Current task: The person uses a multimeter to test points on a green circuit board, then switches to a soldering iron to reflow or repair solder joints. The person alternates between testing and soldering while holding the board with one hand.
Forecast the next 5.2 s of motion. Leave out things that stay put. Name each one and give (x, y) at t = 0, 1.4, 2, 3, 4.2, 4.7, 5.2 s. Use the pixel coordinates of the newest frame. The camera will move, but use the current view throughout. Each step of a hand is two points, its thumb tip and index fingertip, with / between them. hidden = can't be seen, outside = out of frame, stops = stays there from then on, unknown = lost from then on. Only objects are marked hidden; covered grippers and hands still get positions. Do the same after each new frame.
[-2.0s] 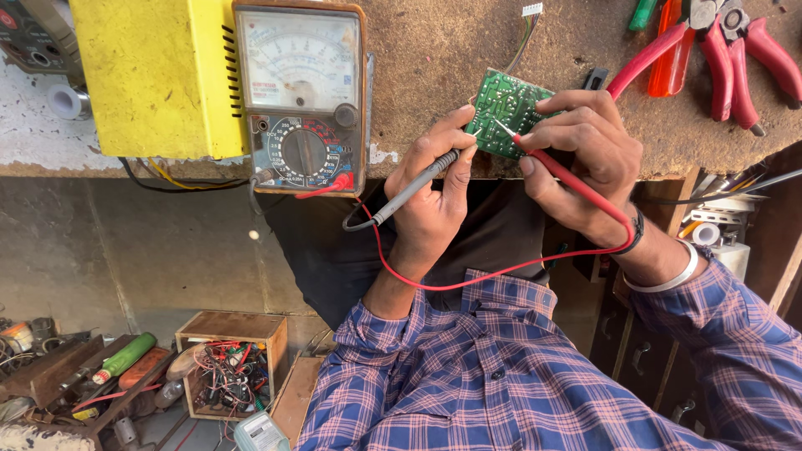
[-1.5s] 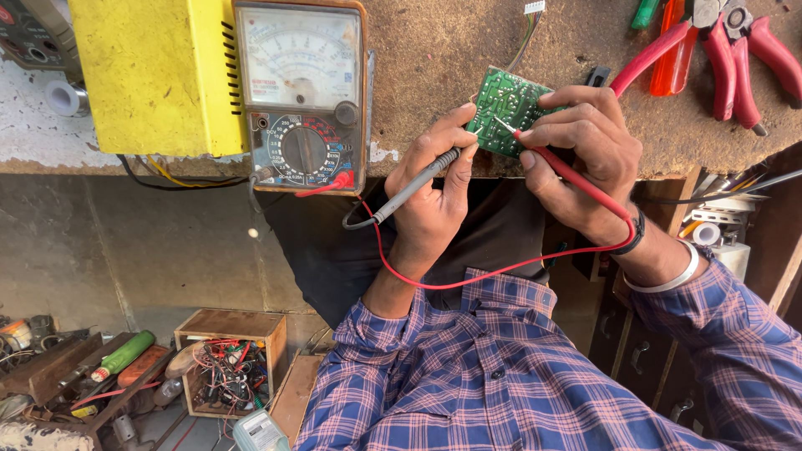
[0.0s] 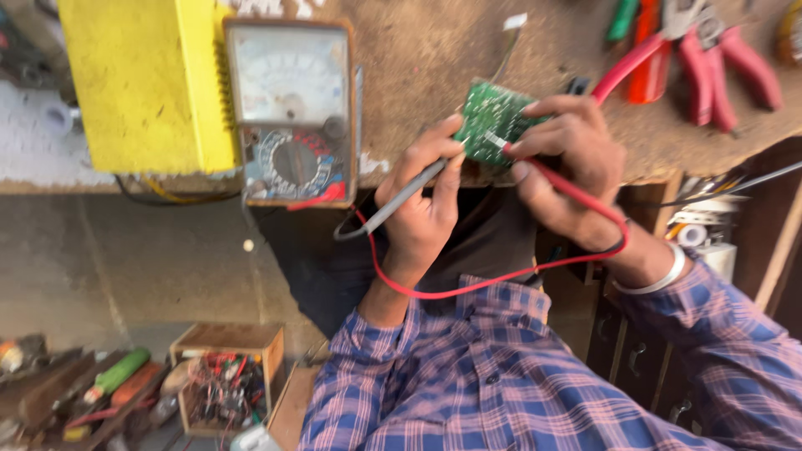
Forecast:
red multimeter probe: (555, 179) (545, 189) (541, 186) (541, 191) (433, 243) stops
gray multimeter probe: (409, 192) (405, 196) (405, 194) (406, 199) (395, 175) (382, 160) (389, 158)
left hand: (458, 154)/(452, 146) (457, 157)/(447, 149) (456, 159)/(448, 148) (454, 160)/(448, 150) (450, 152)/(444, 138) (445, 145)/(442, 129) (451, 139)/(445, 128)
right hand: (519, 165)/(522, 152) (507, 172)/(513, 156) (508, 167)/(512, 157) (507, 177)/(511, 167) outside outside outside

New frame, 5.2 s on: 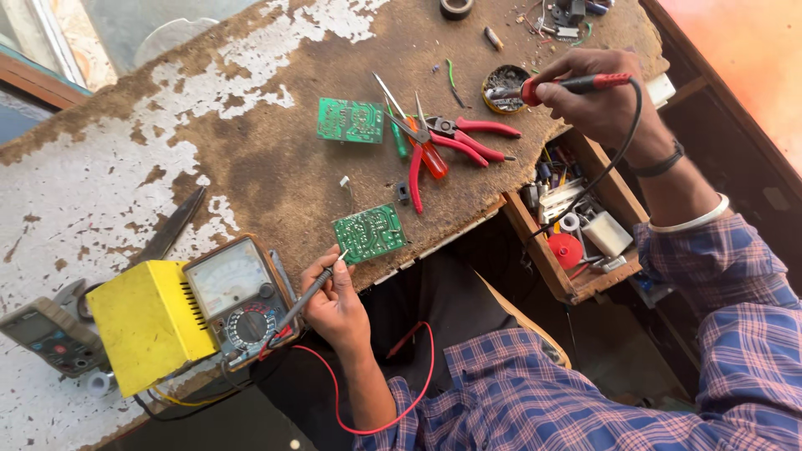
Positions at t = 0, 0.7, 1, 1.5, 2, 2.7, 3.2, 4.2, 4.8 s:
green circuit board with white connector: (368, 233) (368, 233) (360, 237) (363, 239) (355, 237) (323, 241) stops
gray multimeter probe: (308, 294) (312, 301) (315, 301) (307, 287) (286, 269) (270, 286) stops
red and black soldering iron: (546, 89) (419, 191) (350, 206) (357, 204) (367, 201) (411, 252) (409, 246) (409, 244) (414, 242)
left hand: (340, 262)/(335, 258) (340, 263)/(334, 258) (344, 262)/(338, 257) (338, 269)/(326, 271) (334, 244)/(319, 262) (307, 266)/(300, 282) stops
right hand: (540, 89)/(538, 82) (424, 229)/(414, 200) (377, 266)/(358, 230) (380, 265)/(362, 230) (382, 263)/(370, 224) (426, 253)/(427, 240) (423, 248)/(425, 236) (424, 246)/(426, 235) (430, 241)/(431, 230)

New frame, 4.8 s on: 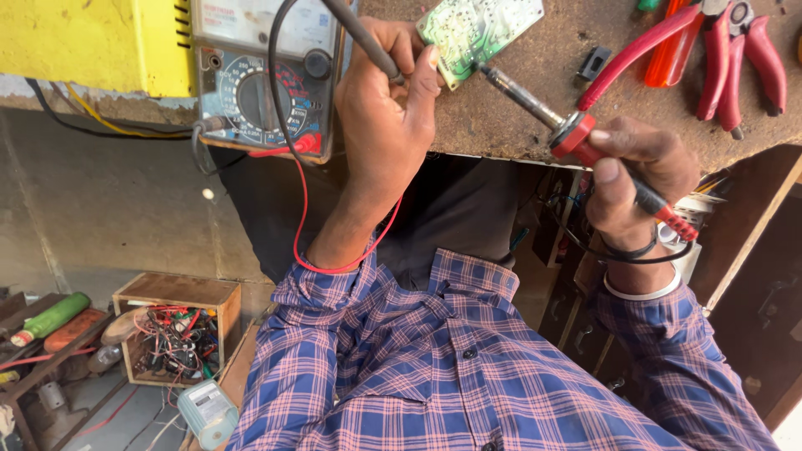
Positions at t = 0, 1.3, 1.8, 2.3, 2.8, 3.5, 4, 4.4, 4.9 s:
gray multimeter probe: (365, 39) (362, 41) (344, 48) (354, 51) (362, 51) stops
red and black soldering iron: (580, 139) (573, 145) (590, 146) (603, 139) (572, 145) stops
left hand: (436, 49)/(411, 64) (434, 59)/(410, 73) (438, 58)/(407, 71) (453, 61)/(419, 64) (442, 65)/(409, 71) stops
right hand: (612, 161)/(611, 142) (598, 164)/(598, 152) (607, 172)/(607, 155) (586, 162)/(626, 142) (561, 165)/(594, 148) (555, 166)/(584, 149) stops

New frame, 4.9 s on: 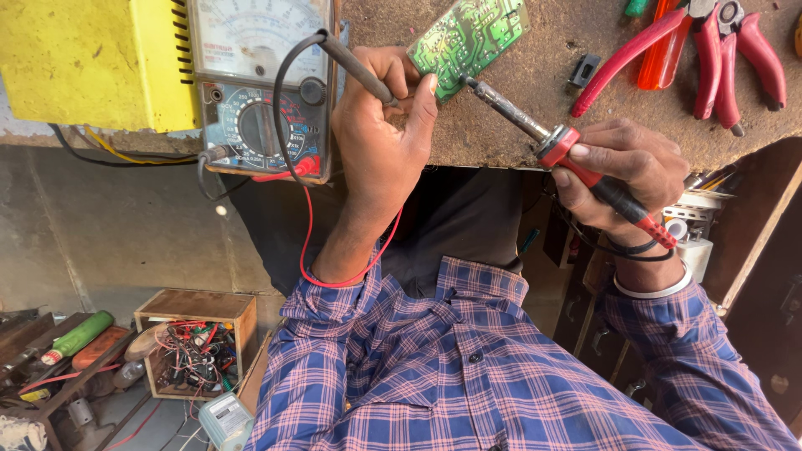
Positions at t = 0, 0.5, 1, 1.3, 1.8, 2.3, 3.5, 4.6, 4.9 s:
gray multimeter probe: (357, 69) (355, 73) (360, 80) (360, 79) (360, 71) (360, 73) (360, 75) (333, 76) (342, 78)
red and black soldering iron: (561, 148) (560, 149) (569, 148) (571, 154) (564, 149) (563, 150) (562, 151) outside outside
right hand: (553, 170)/(580, 155) (550, 170)/(578, 154) (562, 173)/(584, 153) (563, 175)/(586, 161) (556, 171)/(582, 154) (555, 174)/(582, 157) (551, 174)/(579, 158) outside outside

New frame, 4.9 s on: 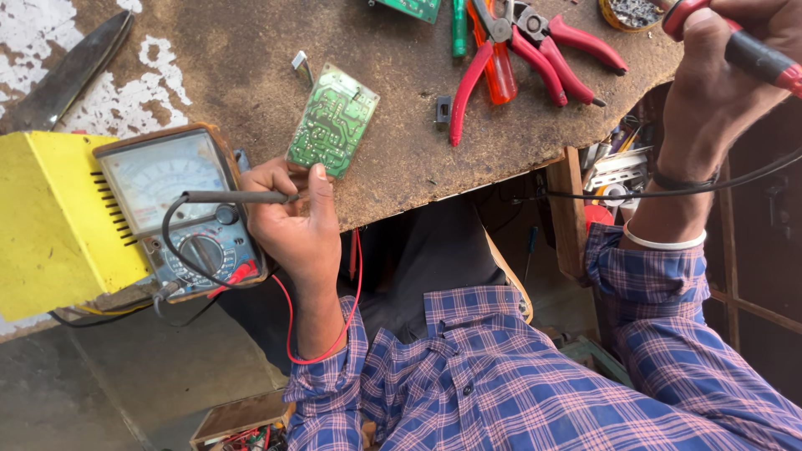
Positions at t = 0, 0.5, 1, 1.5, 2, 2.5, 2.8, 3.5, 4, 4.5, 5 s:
green circuit board with white connector: (333, 121) (325, 134) (325, 136) (322, 140) (323, 140) (323, 140) (326, 141) stops
gray multimeter probe: (238, 197) (251, 194) (261, 194) (263, 194) (263, 193) (263, 192) (264, 189) stops
red and black soldering iron: (692, 19) (604, 104) (446, 191) stops
right hand: (711, 14)/(711, 16) (612, 118)/(603, 114) (451, 209)/(461, 189) stops

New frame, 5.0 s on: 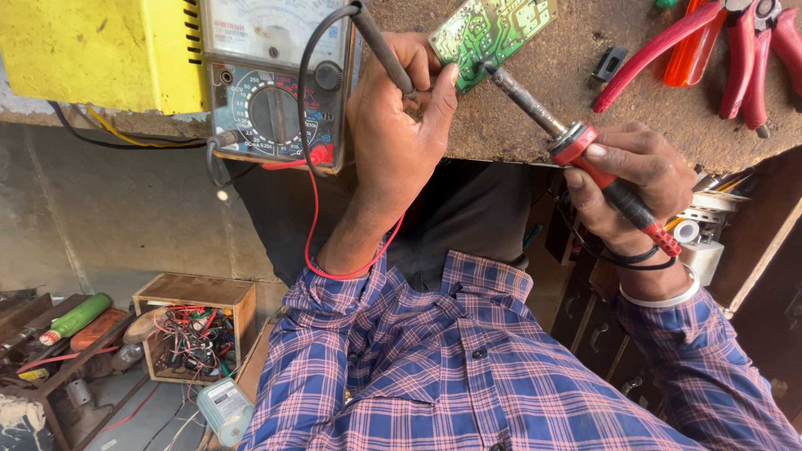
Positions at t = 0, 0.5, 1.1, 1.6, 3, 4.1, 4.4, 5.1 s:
green circuit board with white connector: (491, 33) (489, 33) (489, 33) (489, 33) (488, 30) (490, 35) (506, 17) (516, 22)
gray multimeter probe: (383, 49) (379, 52) (379, 53) (378, 52) (380, 51) (376, 57) (375, 69) (402, 78)
red and black soldering iron: (576, 145) (572, 147) (573, 147) (569, 150) (571, 146) (607, 144) outside outside
left hand: (455, 69)/(424, 79) (455, 70)/(421, 86) (454, 70)/(420, 86) (454, 70)/(420, 86) (453, 69)/(422, 85) (451, 75)/(417, 91) (459, 75)/(424, 94) (477, 82)/(440, 92)
right hand: (567, 168)/(596, 152) (562, 171)/(592, 154) (565, 174)/(595, 160) (562, 176)/(592, 160) (559, 168)/(590, 152) (596, 164)/(627, 146) outside outside

